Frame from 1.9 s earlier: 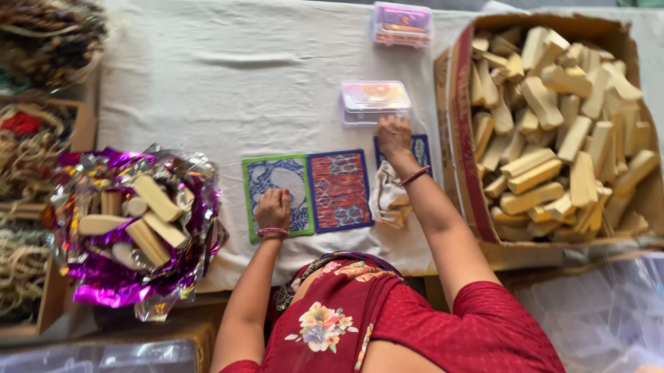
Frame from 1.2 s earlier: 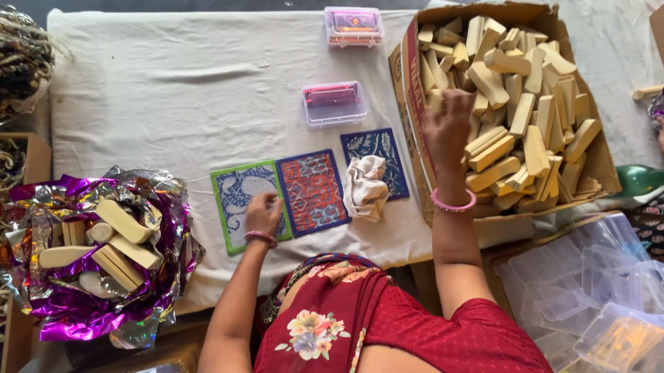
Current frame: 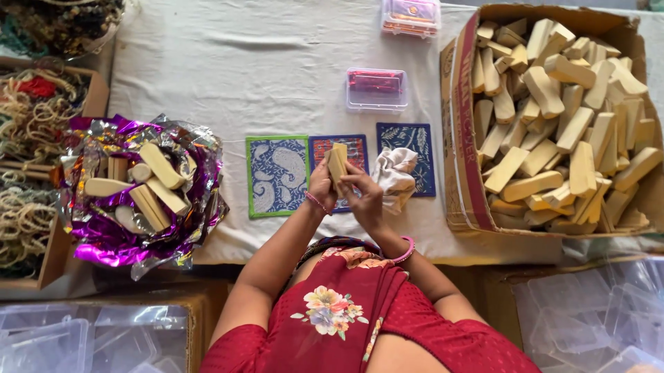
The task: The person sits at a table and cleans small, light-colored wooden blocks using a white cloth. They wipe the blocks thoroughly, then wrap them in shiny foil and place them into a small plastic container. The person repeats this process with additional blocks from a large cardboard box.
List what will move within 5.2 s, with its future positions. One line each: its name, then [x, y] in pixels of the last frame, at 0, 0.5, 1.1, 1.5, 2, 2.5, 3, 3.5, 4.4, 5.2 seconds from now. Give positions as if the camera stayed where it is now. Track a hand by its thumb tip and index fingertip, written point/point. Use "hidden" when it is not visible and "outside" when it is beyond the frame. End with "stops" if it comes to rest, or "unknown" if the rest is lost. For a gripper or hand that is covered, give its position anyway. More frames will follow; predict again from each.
white cloth: [395, 176] [395, 176] [395, 176] [395, 176] [395, 176] [395, 176] [395, 176] [395, 176] [395, 176] [335, 143]
light wooden block: [334, 166] [332, 170] [317, 180] [307, 179] [301, 171] [311, 171] [315, 175] [328, 178] [325, 159] hidden
light wooden block: [340, 161] [342, 147] [342, 122] [336, 156] [342, 146] [331, 150] [337, 156] [337, 171] [333, 158] hidden
left hand: [328, 154]/[340, 152] [327, 161]/[329, 150] [309, 170]/[318, 169] [298, 169]/[306, 166] [294, 162]/[295, 161] [310, 160]/[309, 159] [310, 165]/[313, 163] [325, 167]/[326, 166] [325, 159]/[323, 154] [331, 161]/[341, 155]
right hand: [340, 184]/[342, 175] [347, 172]/[348, 156] [330, 155]/[337, 129] [349, 167]/[355, 162] [340, 162]/[349, 147] [336, 163]/[335, 151] [336, 168]/[342, 147] [335, 176]/[339, 164] [337, 173]/[341, 157] [336, 170]/[325, 154]

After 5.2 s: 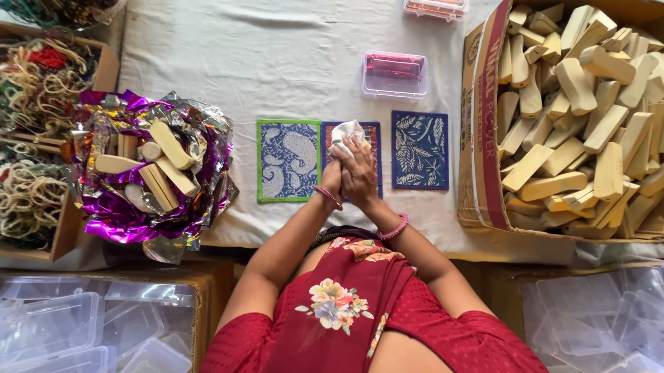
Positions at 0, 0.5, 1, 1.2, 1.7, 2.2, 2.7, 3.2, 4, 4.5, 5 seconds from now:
white cloth: [348, 137] [322, 150] [344, 157] [333, 153] [318, 125] [329, 131] [343, 137] [346, 130] [350, 149] [335, 148] [363, 130]
light wooden block: hidden hidden hidden [356, 167] [350, 167] hidden hidden hidden [326, 134] [319, 128] [324, 141]
light wooden block: hidden hidden hidden [359, 166] [356, 165] hidden hidden hidden hidden hidden [343, 150]
left hand: [341, 152]/[352, 147] [345, 156]/[344, 145] [324, 154]/[313, 144] [326, 142]/[342, 141] [315, 136]/[329, 129] [330, 141]/[331, 131] [338, 129]/[341, 123] [337, 130]/[350, 122] [323, 135]/[319, 125] [317, 135]/[330, 129] [348, 140]/[344, 130]
right hand: [346, 164]/[336, 147] [335, 153]/[329, 144] [348, 161]/[350, 149] [323, 166]/[321, 150] [320, 158]/[315, 142] [351, 148]/[352, 140] [352, 142]/[355, 125] [339, 141]/[343, 123] [353, 173]/[333, 140] [333, 177]/[329, 158] [363, 130]/[365, 115]

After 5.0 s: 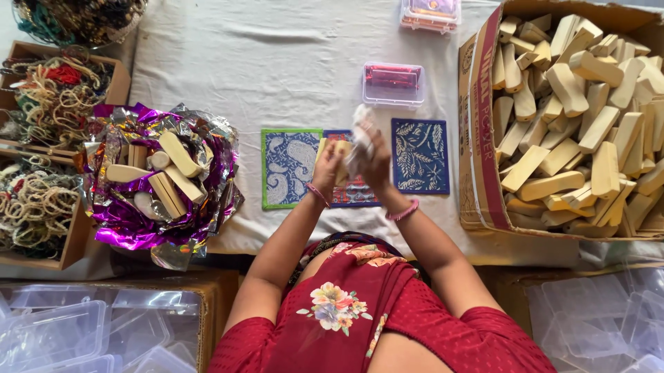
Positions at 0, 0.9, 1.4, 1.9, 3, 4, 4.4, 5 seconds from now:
white cloth: [360, 140] [357, 138] [357, 142] [356, 149] [346, 146] [333, 135] [352, 134] [349, 147]
left hand: [346, 151]/[342, 142] [343, 153]/[351, 155] [339, 154]/[347, 148] [339, 153]/[346, 148] [342, 158]/[340, 150] [305, 134]/[332, 129] [337, 147]/[343, 135] [319, 150]/[323, 146]
right hand: [360, 141]/[362, 127] [355, 147]/[357, 129] [361, 144]/[365, 131] [362, 156]/[366, 142] [356, 155]/[345, 156] [328, 173]/[328, 156] [363, 135]/[363, 127] [341, 161]/[346, 159]

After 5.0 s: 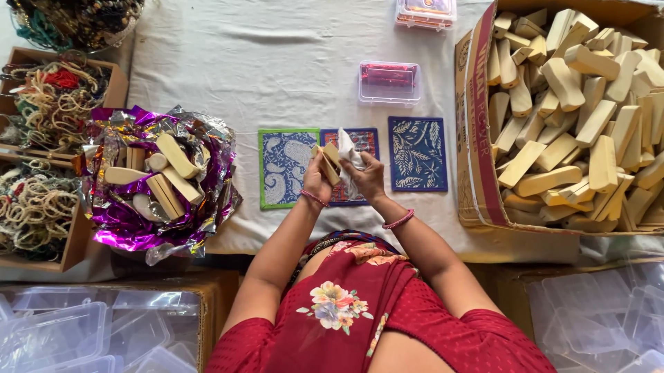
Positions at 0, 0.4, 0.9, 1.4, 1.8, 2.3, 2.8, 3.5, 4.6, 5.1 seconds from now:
white cloth: [348, 148] [324, 158] [313, 165] [310, 166] [354, 128] [343, 132] [318, 167] [309, 160] [317, 154] [339, 154]
light wooden block: [325, 166] [321, 159] [315, 150] hidden hidden hidden hidden hidden [347, 151] [342, 155]
light wooden block: [334, 159] [330, 155] [324, 150] [330, 158] [334, 165] [330, 154] [325, 141] [311, 148] [352, 157] [347, 160]
left hand: [318, 152]/[323, 147] [319, 154]/[326, 150] [319, 151]/[330, 146] [317, 145]/[337, 146] [331, 157]/[342, 148] [339, 156]/[345, 142] [317, 138]/[334, 144] [304, 147]/[322, 149] [330, 163]/[326, 146] [327, 167]/[310, 148]
right hand: [340, 162]/[346, 159] [328, 180]/[332, 165] [328, 178]/[326, 165] [326, 171]/[327, 151] [361, 139]/[357, 138] [343, 155]/[344, 139] [333, 180]/[324, 158] [327, 179]/[323, 159] [332, 171]/[328, 161] [328, 182]/[327, 172]

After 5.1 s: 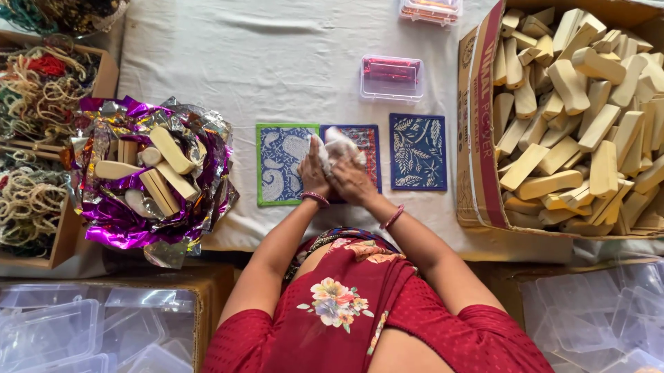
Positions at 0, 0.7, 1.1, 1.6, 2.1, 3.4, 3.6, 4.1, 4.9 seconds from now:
white cloth: [340, 147] [348, 124] [339, 132] [338, 134] [345, 129] [344, 138] [346, 133] [337, 140] [360, 132]
light wooden block: [342, 147] [334, 153] [333, 157] [333, 158] [336, 158] [334, 158] [335, 158] [338, 157] [342, 156]
light wooden block: [347, 153] [339, 159] [338, 162] [339, 163] [341, 162] [338, 164] [338, 165] [341, 164] [347, 163]
left hand: [327, 159]/[310, 139] [336, 170]/[303, 136] stops
right hand: [328, 175]/[327, 166] [350, 136]/[351, 127] [350, 142]/[350, 132] [349, 146]/[347, 136] [350, 145]/[351, 137] [346, 159]/[347, 150] [350, 147]/[352, 145] [345, 153]/[344, 145] [362, 153]/[365, 149]

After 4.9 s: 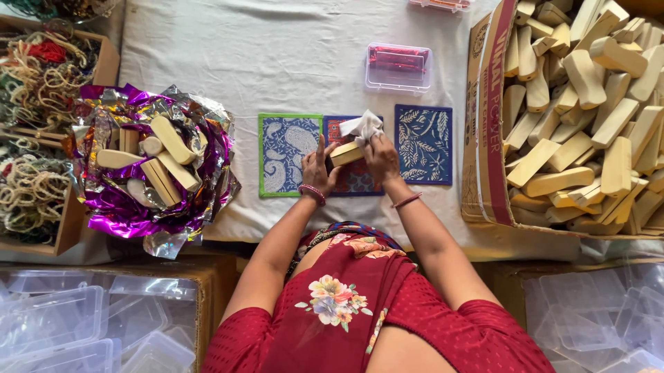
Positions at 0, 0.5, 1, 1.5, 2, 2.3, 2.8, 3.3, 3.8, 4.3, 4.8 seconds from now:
white cloth: [363, 126] [360, 131] [372, 137] [363, 136] [366, 137] [344, 150] [357, 124] [374, 117] [360, 139] [369, 135] [363, 121]
light wooden block: [349, 157] [350, 156] [351, 158] [352, 159] [353, 161] [366, 136] [357, 157] [360, 149] [354, 145] [347, 140] hidden
left hand: [340, 169]/[318, 136] [343, 166]/[336, 138] [356, 144]/[369, 145] [343, 148]/[357, 142] [348, 145]/[363, 140] [356, 152]/[369, 138] [349, 150]/[359, 147] [354, 152]/[362, 137] [340, 134]/[350, 121] [350, 150]/[323, 114] [352, 148]/[359, 134]
right hand: [365, 147]/[368, 144] [363, 156]/[364, 139] [364, 156]/[364, 138] [349, 151]/[354, 140] [347, 173]/[369, 128] [345, 168]/[347, 142] [367, 136]/[364, 129] [398, 114]/[382, 112] [350, 155]/[370, 129] [368, 143]/[367, 139] [368, 133]/[367, 128]

